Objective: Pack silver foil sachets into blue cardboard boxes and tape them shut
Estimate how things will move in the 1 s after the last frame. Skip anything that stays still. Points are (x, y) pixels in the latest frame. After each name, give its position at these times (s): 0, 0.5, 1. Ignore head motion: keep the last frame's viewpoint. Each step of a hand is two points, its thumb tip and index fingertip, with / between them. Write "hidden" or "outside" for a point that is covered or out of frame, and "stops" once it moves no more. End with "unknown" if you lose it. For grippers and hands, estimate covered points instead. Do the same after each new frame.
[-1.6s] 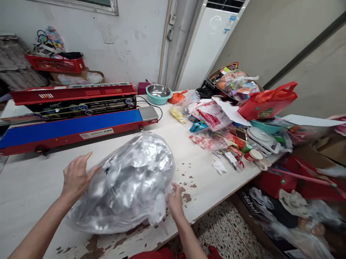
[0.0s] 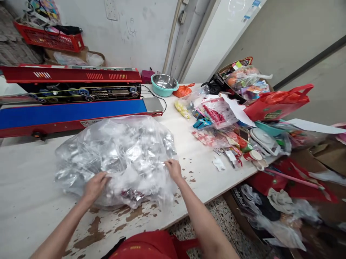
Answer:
left hand: (109, 179)/(111, 178) (101, 178)/(101, 169) (120, 132)/(116, 129)
right hand: (165, 162)/(167, 165) (178, 154)/(191, 149) (196, 161)/(199, 159)

